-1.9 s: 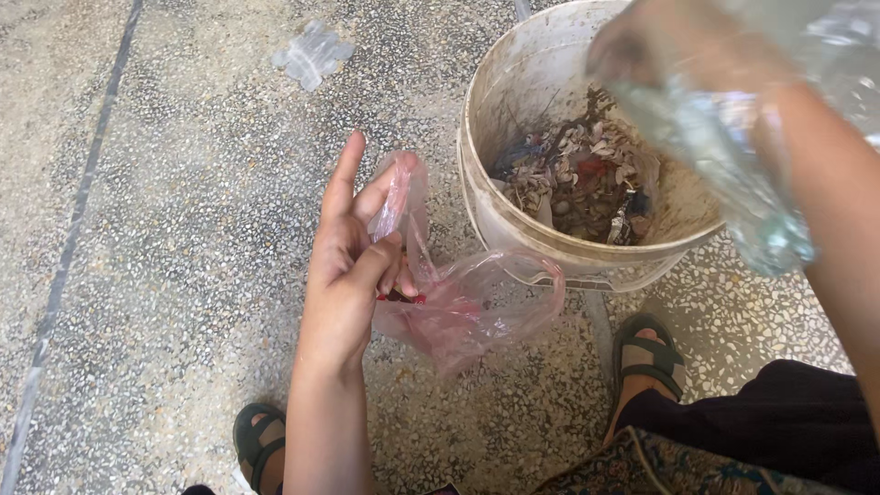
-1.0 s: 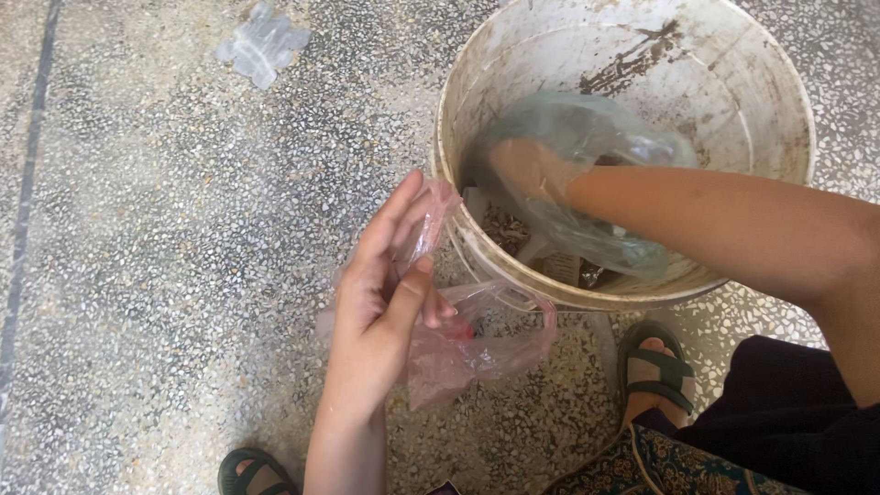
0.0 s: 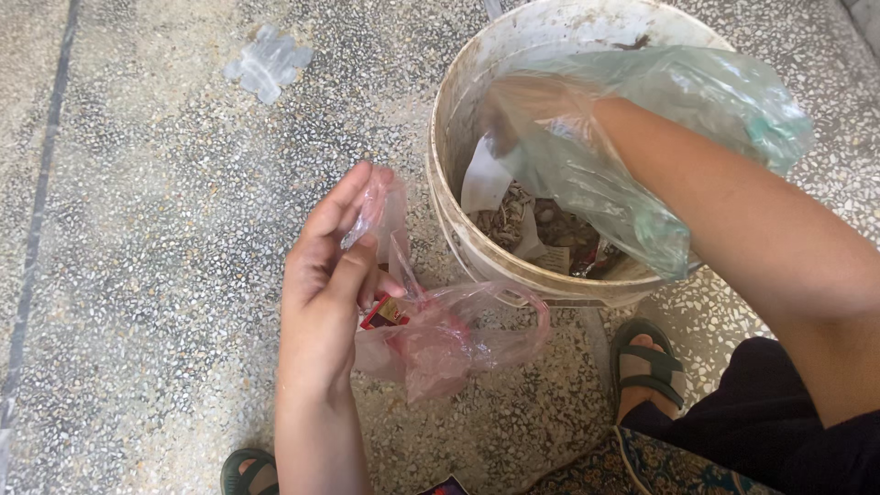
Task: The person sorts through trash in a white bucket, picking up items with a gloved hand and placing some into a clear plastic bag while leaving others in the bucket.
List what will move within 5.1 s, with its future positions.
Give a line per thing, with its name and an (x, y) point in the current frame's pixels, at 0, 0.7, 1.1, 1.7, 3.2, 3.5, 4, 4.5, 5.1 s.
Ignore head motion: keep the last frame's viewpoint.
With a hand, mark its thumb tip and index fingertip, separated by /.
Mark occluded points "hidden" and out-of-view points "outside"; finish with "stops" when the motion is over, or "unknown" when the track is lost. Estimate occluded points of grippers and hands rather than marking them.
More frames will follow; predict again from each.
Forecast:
dirty white bucket: (591, 151) (591, 151) (591, 151) (591, 151) (591, 151) (572, 158) (620, 191) (629, 187) (628, 177)
translucent pink plastic bag: (437, 327) (421, 332) (424, 333) (405, 343) (419, 332) stops
white paper piece: (485, 176) (498, 139) (458, 183) (387, 333) hidden hidden hidden hidden hidden
left hand: (367, 248)/(362, 168) (330, 284)/(318, 199) (325, 311)/(252, 197) (315, 335)/(239, 196) (463, 172)/(405, 147) (454, 196)/(415, 142) (461, 252)/(422, 176) (469, 255)/(433, 175) (477, 241)/(435, 164)
right hand: (508, 148)/(513, 143) (540, 127)/(546, 103) (518, 179)/(513, 155) (406, 303)/(398, 291) (613, 134)/(603, 120) (611, 147)/(602, 129) (546, 173)/(537, 167) (514, 179)/(519, 181) (517, 175)/(518, 175)

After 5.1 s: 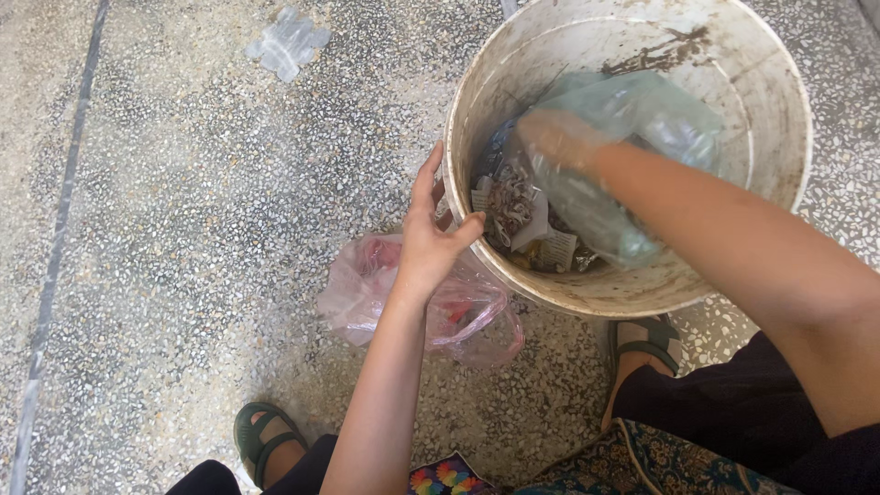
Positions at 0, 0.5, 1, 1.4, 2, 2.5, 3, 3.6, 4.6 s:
dirty white bucket: (626, 151) (576, 146) (597, 167) stops
translucent pink plastic bag: (424, 300) (424, 300) (424, 300) (416, 316) (445, 356) (416, 389) (398, 390) (397, 383) (397, 383)
small dried plant stem: hidden (541, 149) (543, 218) (542, 217) (515, 259) (404, 303) (375, 352) hidden hidden
left hand: (478, 217)/(438, 140) (461, 194)/(412, 146) (451, 226)/(407, 219) (466, 342)/(468, 309) (424, 291)/(426, 279) (347, 323)/(302, 206) (304, 309)/(278, 236) outside/(76, 249) outside/(94, 226)
right hand: (520, 157)/(521, 157) (531, 163)/(509, 141) (523, 227)/(495, 190) (532, 224)/(505, 184) (502, 260)/(475, 233) (417, 286)/(421, 280) (402, 287)/(367, 249) (722, 316)/(536, 138) (682, 201)/(509, 112)

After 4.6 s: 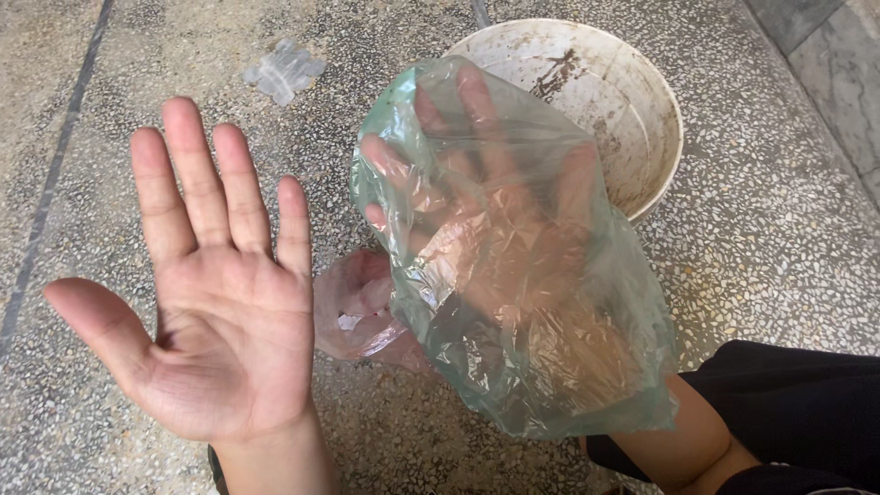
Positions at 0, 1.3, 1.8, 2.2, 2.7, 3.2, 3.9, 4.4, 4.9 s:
translucent pink plastic bag: (374, 309) (374, 309) (398, 304) (400, 309) (400, 317) (401, 317) (411, 331) (419, 339) (388, 318)
small dark trash scrap: hidden hidden hidden hidden hidden (512, 73) (558, 89) (434, 259) (416, 266)
left hand: (39, 288)/(144, 133) (454, 300)/(404, 225) (421, 343)/(426, 333) (432, 366)/(445, 288) (451, 375)/(447, 337) (431, 376)/(456, 323) (417, 248)/(422, 218) (345, 277)/(317, 191) (346, 294)/(300, 171)
right hand: (598, 149)/(464, 80) outside (526, 115)/(523, 118) (521, 141)/(526, 132) (519, 178)/(523, 166) (499, 100)/(496, 83) (543, 116)/(535, 113) (416, 285)/(398, 252) (397, 264)/(395, 252)

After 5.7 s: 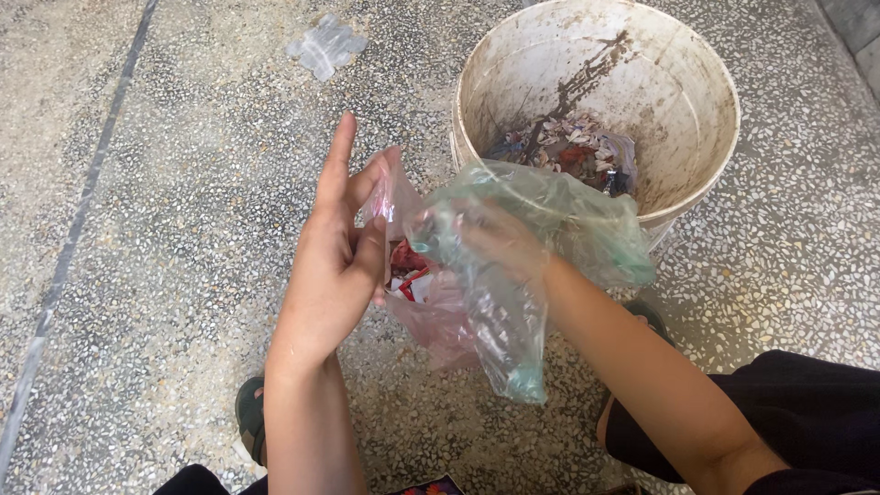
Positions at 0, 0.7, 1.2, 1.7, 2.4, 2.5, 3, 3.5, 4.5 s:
translucent pink plastic bag: (426, 286) (462, 286) (441, 295) stops
left hand: (367, 245)/(342, 116) (460, 203)/(387, 118) (506, 227)/(482, 174) (581, 303)/(527, 189) (548, 272)/(541, 239) (559, 282)/(553, 251) (552, 294)/(556, 261) (616, 311)/(627, 273) (561, 217)/(560, 199)
right hand: (448, 222)/(431, 213) (611, 103)/(568, 65) (682, 96)/(637, 51) (643, 267)/(569, 105) (687, 144)/(655, 111) (639, 172)/(606, 133) (801, 8)/outside outside (536, 158)/(535, 148)

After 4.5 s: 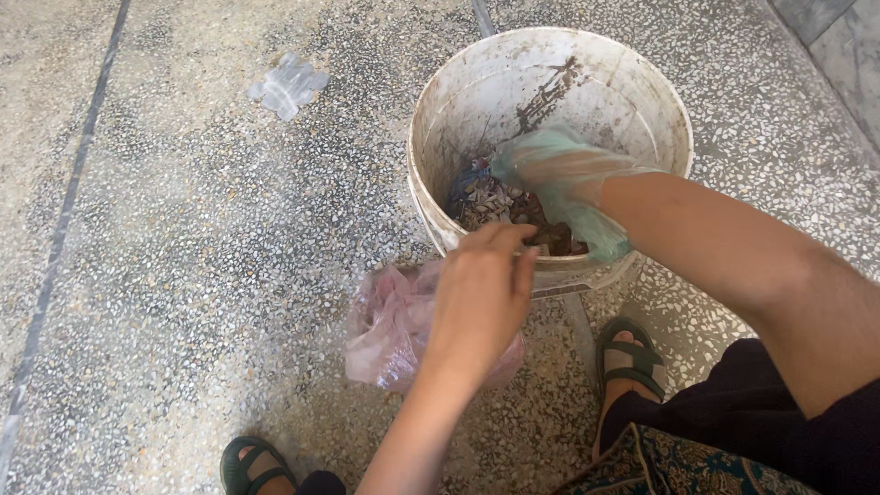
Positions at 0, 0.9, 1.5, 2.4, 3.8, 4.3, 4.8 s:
translucent pink plastic bag: (419, 327) (419, 327) (419, 327) (419, 327) (413, 339) (383, 344) (369, 359)
small brownish peel scrap: hidden hidden hidden (500, 172) (423, 286) hidden hidden
left hand: (528, 253)/(526, 233) (471, 222)/(464, 179) (379, 194)/(421, 153) (430, 233)/(447, 199) (339, 278)/(321, 207) (319, 288)/(277, 183) (342, 245)/(326, 220)
right hand: (505, 183)/(504, 172) (522, 207)/(521, 199) (528, 204)/(527, 196) (522, 171)/(518, 164) (429, 277)/(426, 246) (397, 271)/(379, 258) (371, 277)/(350, 243)

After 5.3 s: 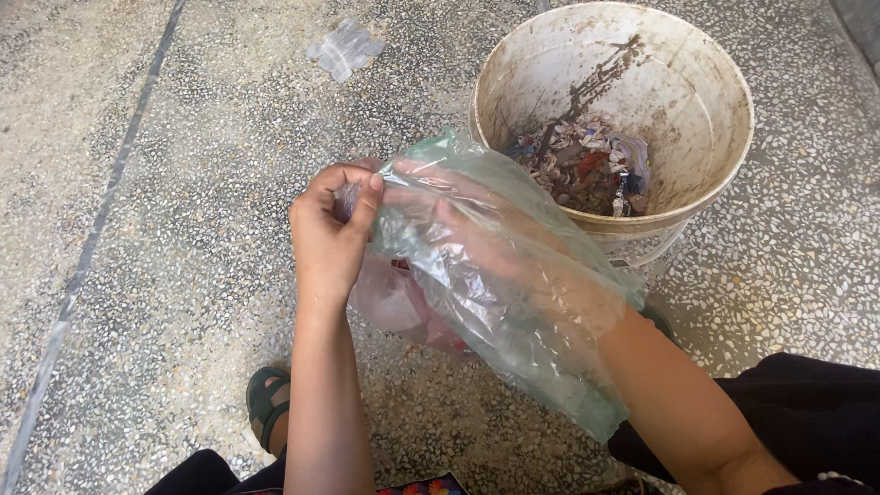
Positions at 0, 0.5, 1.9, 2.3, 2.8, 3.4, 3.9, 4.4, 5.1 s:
translucent pink plastic bag: (399, 289) (424, 278) (505, 197) (510, 194) (471, 223) (447, 285) (423, 299) (435, 290) (435, 290)
pinch of pale peel scraps: hidden hidden hidden hidden (489, 106) (448, 235) hidden hidden hidden
left hand: (379, 178)/(376, 181) (363, 192)/(347, 165) (454, 136)/(490, 131) (438, 121)/(485, 124) (332, 131)/(390, 129) (369, 180)/(386, 156) (353, 183)/(383, 160) (103, 212)/(254, 92) (203, 209)/(320, 106)
right hand: (427, 202)/(396, 166) (614, 11)/(577, 1) (547, 177)/(541, 167) (545, 178)/(538, 165) (506, 115)/(491, 81) (468, 240)/(452, 203) (447, 212)/(424, 204) (611, 149)/(499, 107) (613, 146)/(503, 105)

